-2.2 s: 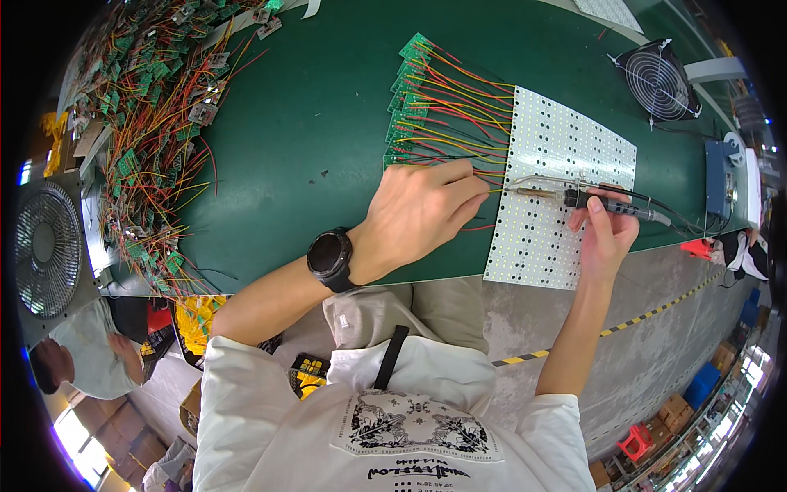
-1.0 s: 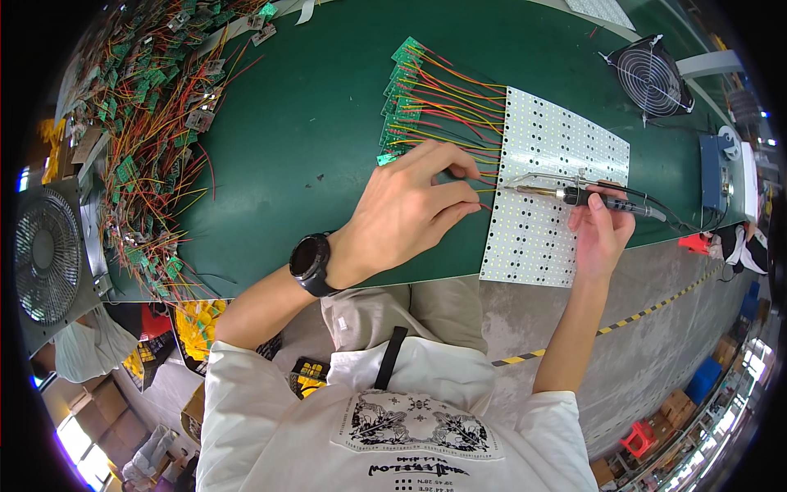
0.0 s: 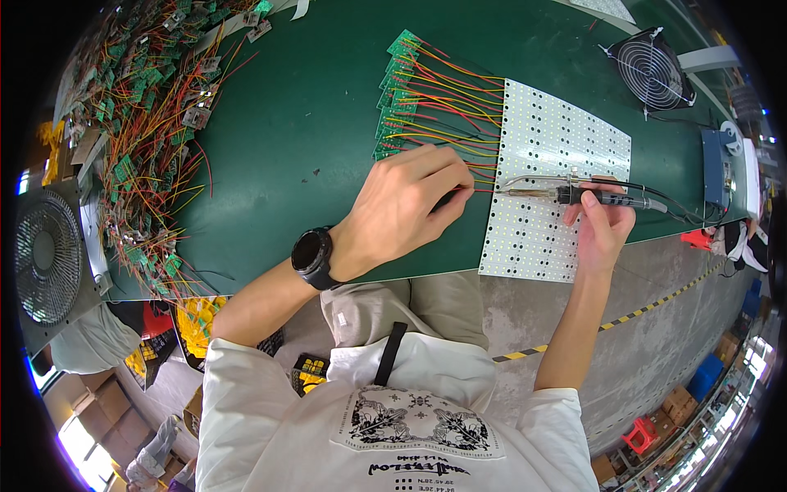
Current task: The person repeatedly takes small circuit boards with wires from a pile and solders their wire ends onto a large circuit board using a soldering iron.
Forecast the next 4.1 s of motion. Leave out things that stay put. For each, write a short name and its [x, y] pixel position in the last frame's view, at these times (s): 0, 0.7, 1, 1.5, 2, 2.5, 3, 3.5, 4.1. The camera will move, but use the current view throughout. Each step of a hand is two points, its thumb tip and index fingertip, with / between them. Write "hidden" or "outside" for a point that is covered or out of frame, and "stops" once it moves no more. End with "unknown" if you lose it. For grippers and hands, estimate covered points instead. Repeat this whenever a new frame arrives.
soldering iron: [575, 196] [575, 195] [577, 195] [582, 176] [586, 165] stops
small green circuit board with wires: hidden hidden hidden hidden [160, 290] [168, 274] [167, 276] [149, 277] [196, 298]
left hand: [459, 191]/[460, 184] [457, 193]/[461, 185] [456, 194]/[460, 185] [462, 189]/[459, 181] [304, 279]/[300, 272] [178, 258]/[166, 260] [183, 263]/[172, 254] [160, 256]/[151, 258] [212, 284]/[200, 262]
right hand: [587, 194]/[588, 180] [586, 195]/[586, 181] [592, 195]/[591, 180] [594, 174]/[592, 168] [598, 163]/[594, 159] stops

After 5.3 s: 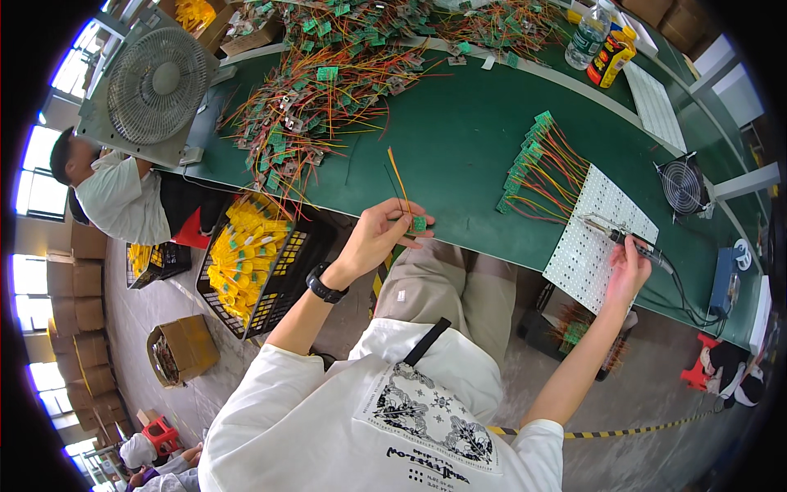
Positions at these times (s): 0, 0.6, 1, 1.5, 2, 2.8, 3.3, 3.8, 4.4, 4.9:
soldering iron: [622, 239] [622, 242] [623, 244] [623, 247] [630, 250] [632, 255] [614, 257] stops
small green circuit board with wires: [418, 224] [513, 209] hidden hidden hidden hidden hidden hidden hidden hidden
left hand: [410, 214]/[422, 212] [529, 221]/[532, 219] [557, 228]/[565, 223] [543, 232]/[546, 227] [553, 232]/[554, 229] [549, 224]/[551, 223] stops
right hand: [632, 237]/[632, 234] [630, 242]/[630, 237] [630, 244]/[628, 242] [633, 248]/[631, 243] [638, 251]/[639, 247] [642, 256]/[641, 252] [621, 259]/[622, 252] stops

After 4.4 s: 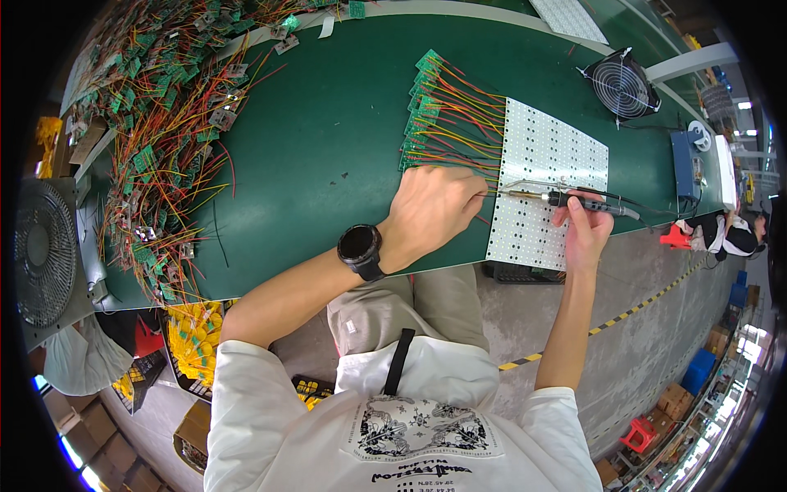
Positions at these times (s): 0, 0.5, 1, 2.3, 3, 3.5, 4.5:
soldering iron: [564, 199] [568, 198] [570, 199] [563, 203] [570, 199] [569, 189] [563, 180]
left hand: [475, 195]/[477, 191] [479, 197]/[478, 190] [478, 216]/[474, 206] [478, 195]/[472, 186] [477, 196]/[471, 188] [470, 202]/[474, 187] [347, 265]/[340, 234]
right hand: [572, 200]/[571, 191] [579, 198]/[577, 190] [580, 198]/[577, 190] [573, 202]/[570, 193] [579, 199]/[576, 189] [576, 185]/[575, 181] [573, 178]/[569, 180]

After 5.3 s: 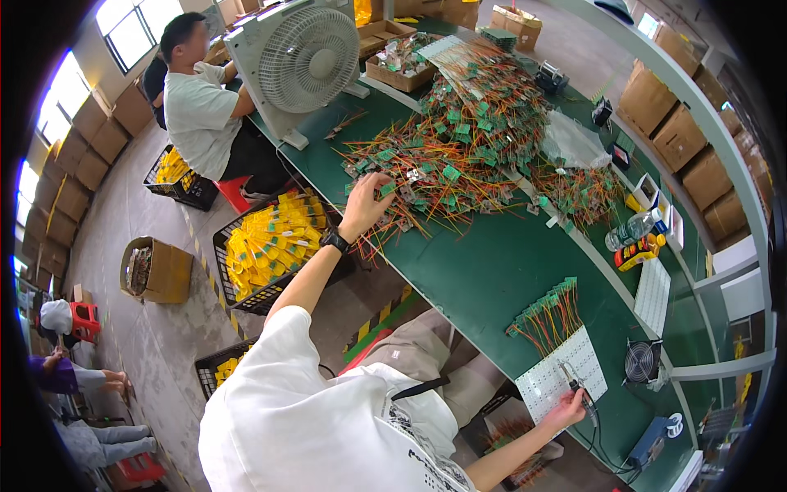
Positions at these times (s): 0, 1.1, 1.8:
small green circuit board with wires: [386, 189] [394, 254] [560, 219]
left hand: [388, 193]/[385, 179] [399, 253]/[402, 246] [557, 216]/[548, 206]

